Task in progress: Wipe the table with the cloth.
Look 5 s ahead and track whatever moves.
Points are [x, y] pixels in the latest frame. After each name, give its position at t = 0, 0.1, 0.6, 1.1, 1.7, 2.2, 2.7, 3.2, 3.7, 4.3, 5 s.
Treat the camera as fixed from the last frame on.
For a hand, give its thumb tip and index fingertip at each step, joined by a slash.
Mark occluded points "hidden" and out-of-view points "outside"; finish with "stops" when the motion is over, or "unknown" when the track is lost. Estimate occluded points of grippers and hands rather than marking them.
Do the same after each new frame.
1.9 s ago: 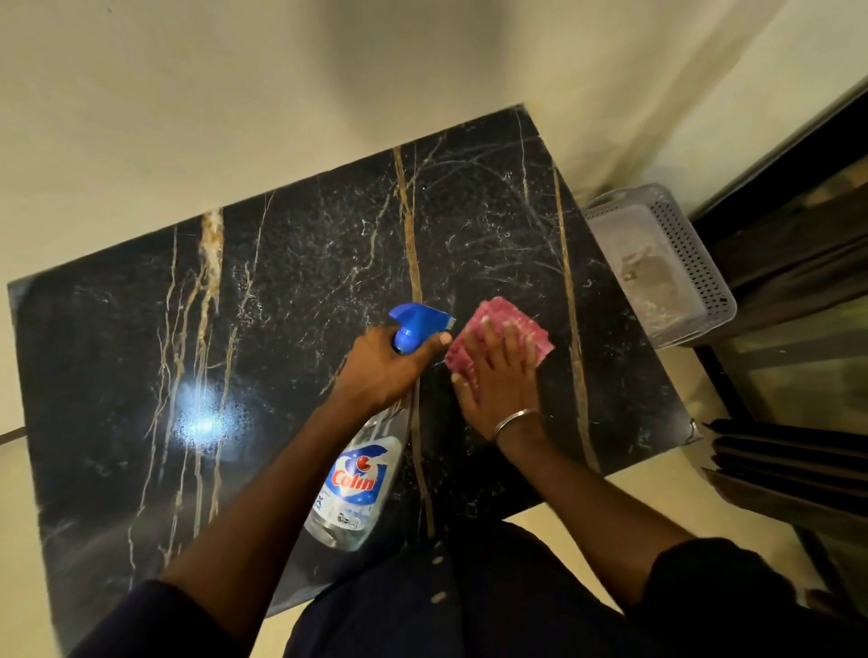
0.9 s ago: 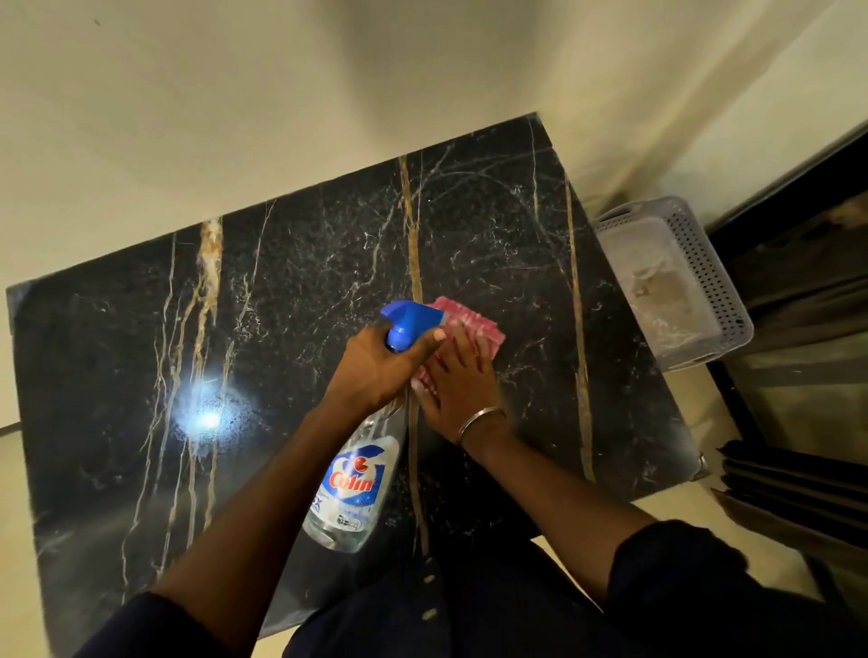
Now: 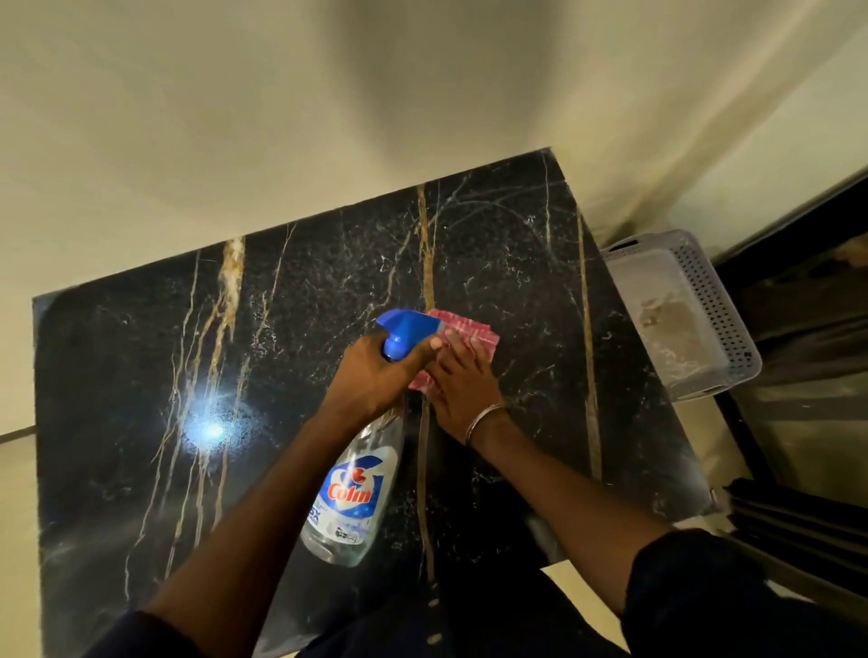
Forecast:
clear Colin spray bottle with blue trigger: [366, 448] [364, 449] [393, 446] [407, 445] [389, 419] [396, 379] [392, 382] [433, 373] [442, 330] [426, 292] [338, 327]
pink checked cloth: [456, 346] [459, 343] [550, 345] [574, 333] [507, 315] [523, 236] [469, 324] [612, 322] [542, 206] [571, 258] [425, 279]
left hand: [432, 336]/[417, 352] [431, 336]/[418, 351] [475, 344]/[449, 365] [497, 344]/[471, 364] [457, 316]/[435, 339] [457, 280]/[440, 300] [452, 282]/[436, 295] [500, 279]/[485, 296] [505, 240]/[487, 264] [488, 199]/[474, 214] [380, 225]/[370, 257]
right hand: [425, 384]/[422, 359] [434, 357]/[427, 344] [588, 327]/[555, 323] [593, 315]/[577, 311] [467, 349]/[484, 306] [489, 268]/[497, 232] [442, 369]/[443, 325] [582, 354]/[594, 316] [517, 240]/[520, 206] [548, 290]/[550, 253] [415, 318]/[405, 281]

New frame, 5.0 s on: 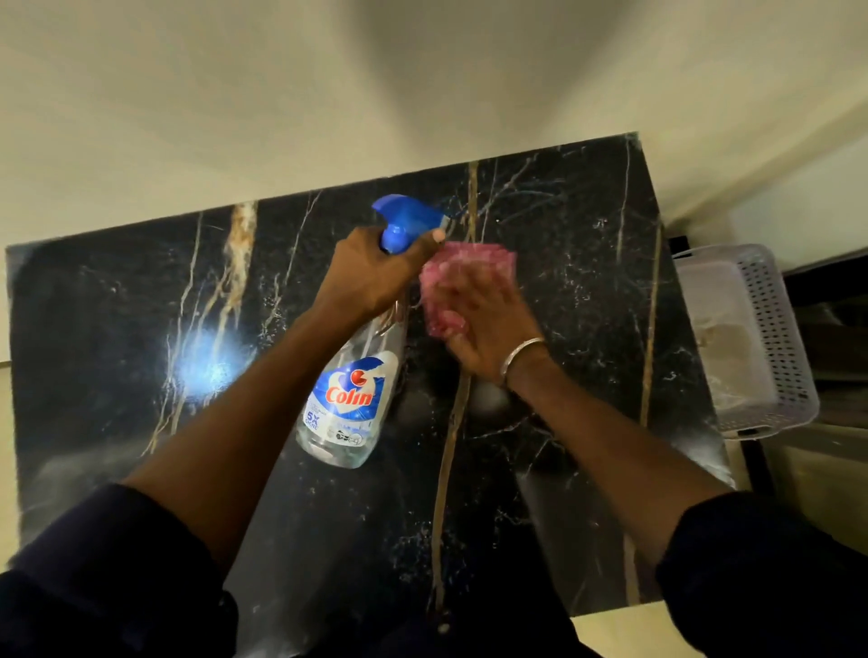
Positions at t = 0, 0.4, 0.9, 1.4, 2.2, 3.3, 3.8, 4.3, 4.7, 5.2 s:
clear Colin spray bottle with blue trigger: [368, 346] [345, 348] [330, 334] [309, 359] [231, 432] [188, 589] [193, 617] [181, 589] [72, 532] [29, 480]
pink checked cloth: [468, 284] [606, 215] [425, 241] [593, 217] [475, 303] [398, 396] [404, 385] [354, 380] [174, 330] [98, 278]
left hand: [432, 227]/[413, 261] [408, 230]/[394, 256] [394, 211]/[378, 235] [359, 230]/[351, 259] [281, 303]/[278, 305] [283, 456]/[255, 458] [266, 471]/[247, 482] [226, 447]/[228, 438] [70, 392]/[80, 436] [5, 348]/[37, 381]
right hand: [452, 328]/[444, 281] [561, 238]/[578, 200] [397, 288]/[398, 248] [544, 234]/[571, 202] [430, 341]/[456, 290] [430, 395]/[415, 350] [468, 373]/[408, 358] [408, 359]/[362, 349] [142, 356]/[175, 280] [106, 322]/[90, 268]

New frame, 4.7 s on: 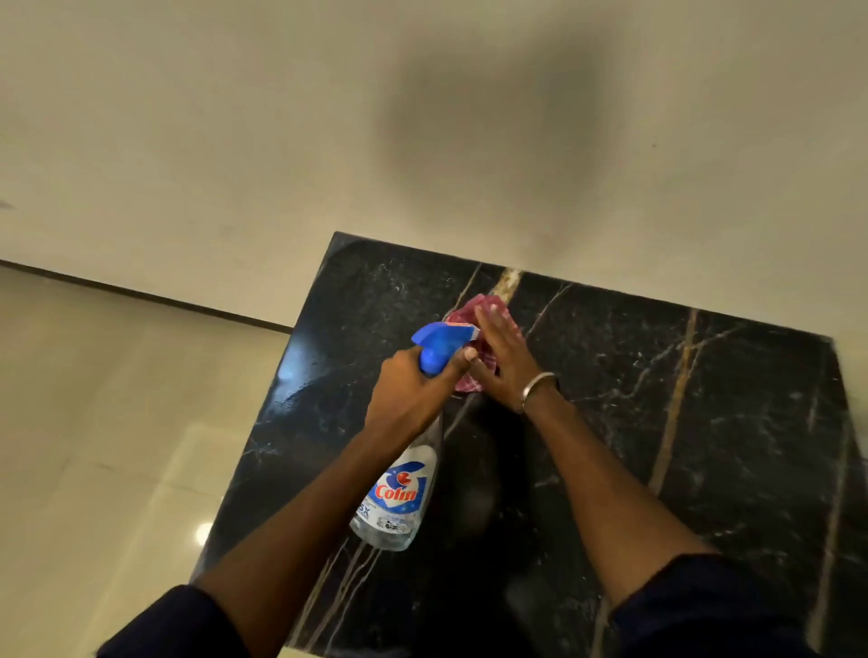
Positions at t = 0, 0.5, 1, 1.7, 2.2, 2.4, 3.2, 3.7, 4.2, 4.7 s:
clear Colin spray bottle with blue trigger: [410, 450] [360, 398] [359, 358] [555, 392] [708, 427] [747, 438] [828, 595] outside outside outside
pink checked cloth: [480, 336] [390, 276] [381, 253] [625, 320] [809, 360] [814, 361] [856, 543] outside outside outside
left hand: [469, 350]/[441, 382] [399, 301]/[387, 331] [393, 259]/[384, 280] [608, 302]/[585, 324] [768, 350]/[743, 368] [816, 366]/[792, 379] outside outside outside/[827, 643] [661, 579]/[629, 597]
right hand: [465, 345]/[486, 303] [376, 308]/[386, 268] [377, 287]/[391, 253] [612, 332]/[611, 300] [788, 368]/[806, 336] [796, 367]/[810, 338] [848, 560]/[855, 518] outside outside outside/[624, 642]

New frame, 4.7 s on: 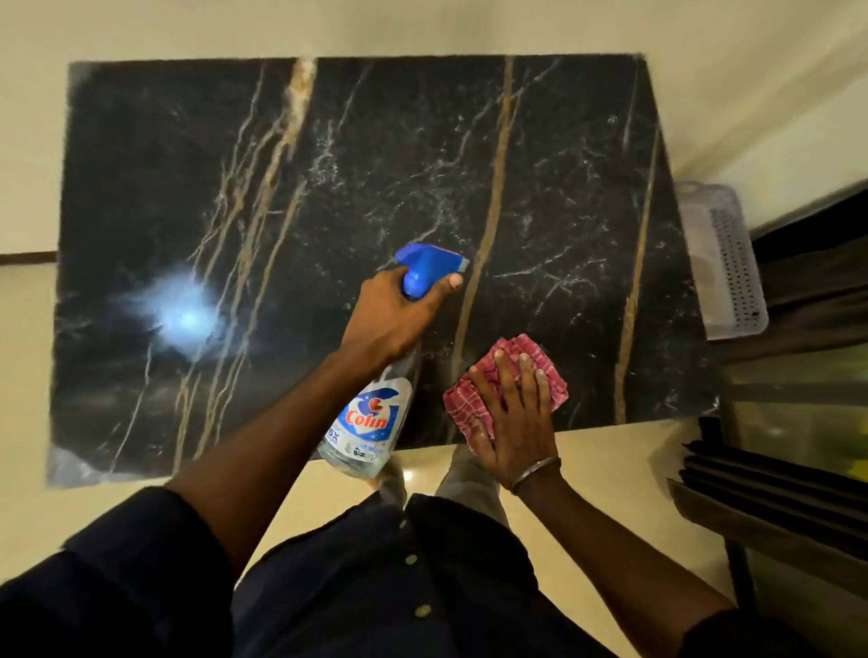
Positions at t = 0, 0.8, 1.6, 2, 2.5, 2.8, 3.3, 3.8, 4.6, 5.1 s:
clear Colin spray bottle with blue trigger: [384, 374] [104, 464] [27, 519] [28, 441] [67, 369] [139, 311] [182, 315] [172, 337] [203, 305] [173, 286]
pink checked cloth: [505, 388] [213, 388] [88, 411] [83, 291] [179, 104] [407, 126] [490, 229] [370, 313] [431, 288] [400, 184]
left hand: [454, 273]/[432, 299] [87, 338]/[93, 377] outside outside [2, 248]/[25, 288] [105, 175]/[130, 222] [187, 180]/[196, 225] [176, 196]/[189, 234] [221, 162]/[224, 210] [162, 87]/[179, 162]
right hand: [468, 425]/[481, 369] [191, 471]/[170, 413] [104, 510]/[44, 467] [83, 334]/[50, 304] [165, 135]/[159, 90] [385, 148]/[408, 120] [443, 246]/[487, 210] [341, 362]/[346, 300] [395, 306]/[411, 284] [462, 142]/[410, 136]

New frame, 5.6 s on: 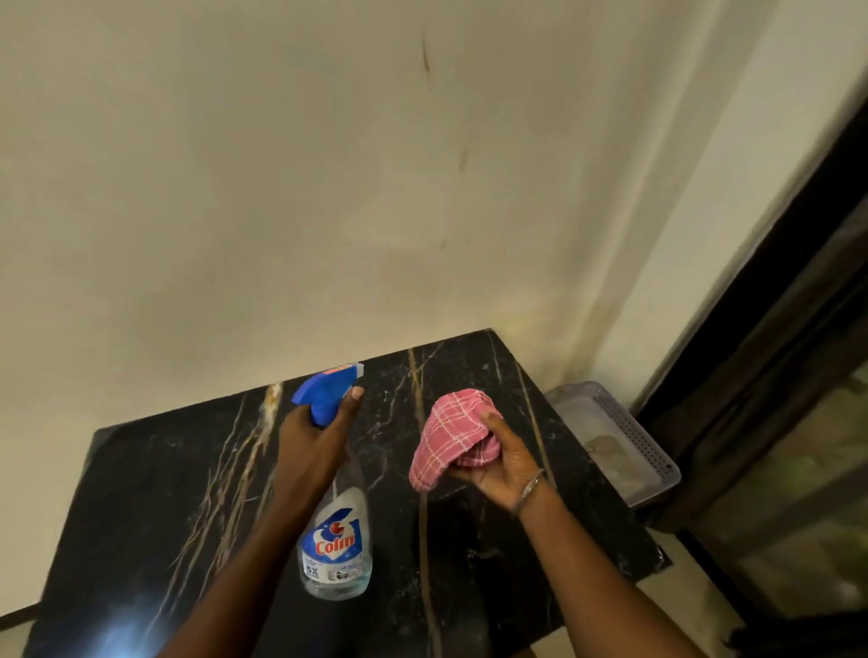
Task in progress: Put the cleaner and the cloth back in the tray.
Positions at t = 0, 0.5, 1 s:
clear Colin spray bottle with blue trigger: [334, 497] [594, 343] [620, 390]
pink checked cloth: [453, 436] [627, 372] [632, 438]
left hand: [352, 394]/[344, 422] [610, 292]/[594, 312] [630, 373]/[620, 378]
right hand: [474, 420]/[459, 415] [642, 361]/[628, 361] [632, 425]/[628, 420]

